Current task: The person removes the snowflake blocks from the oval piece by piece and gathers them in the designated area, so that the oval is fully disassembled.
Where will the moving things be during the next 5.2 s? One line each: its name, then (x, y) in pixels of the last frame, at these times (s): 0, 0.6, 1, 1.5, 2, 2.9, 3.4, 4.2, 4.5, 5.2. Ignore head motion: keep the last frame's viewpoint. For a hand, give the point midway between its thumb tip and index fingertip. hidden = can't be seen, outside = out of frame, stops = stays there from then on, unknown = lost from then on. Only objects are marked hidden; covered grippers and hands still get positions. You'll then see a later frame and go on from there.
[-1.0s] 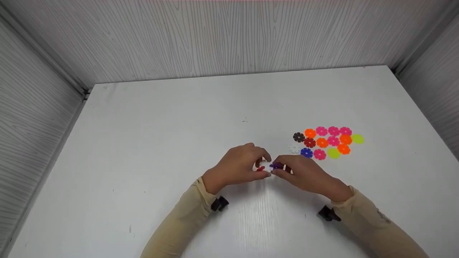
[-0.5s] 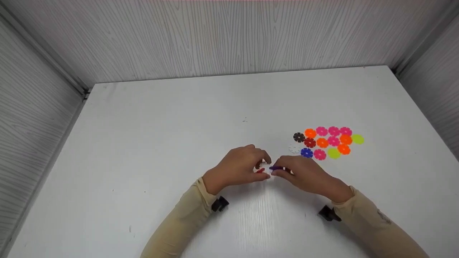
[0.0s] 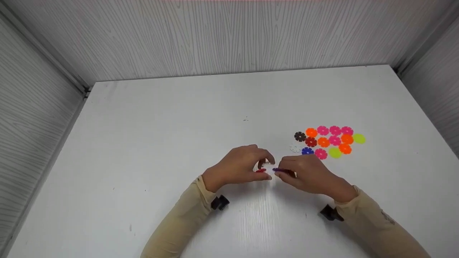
purple snowflake block: (279, 170) (298, 153) (304, 153) (313, 156) (322, 161) (332, 164) stops
red snowflake block: (261, 171) (253, 163) (252, 162) (251, 163) (251, 163) (250, 165) (251, 165) (260, 158) (263, 160) (269, 163)
white snowflake block: (268, 168) (260, 160) (258, 160) (257, 161) (257, 162) (257, 163) (257, 163) (262, 164) (266, 167) (274, 171)
left hand: (268, 167) (260, 159) (258, 159) (257, 160) (256, 161) (256, 162) (257, 162) (260, 158) (260, 159) (268, 163)
right hand: (276, 171) (292, 153) (301, 151) (310, 155) (319, 159) (327, 161) (321, 155) (293, 158) (285, 159) (271, 168)

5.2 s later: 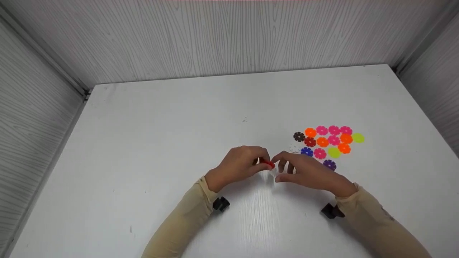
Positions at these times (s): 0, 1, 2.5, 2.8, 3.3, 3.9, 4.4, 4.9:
red snowflake block: (268, 163) (269, 162) (270, 146) (281, 147) (284, 154) stops
white snowflake block: (273, 171) (278, 164) (315, 143) (333, 147) (346, 158) (345, 164) stops
left hand: (267, 163) (267, 161) (269, 142) (277, 143) (280, 150) stops
right hand: (270, 168) (271, 163) (309, 142) (327, 146) (340, 157) (341, 162) stops

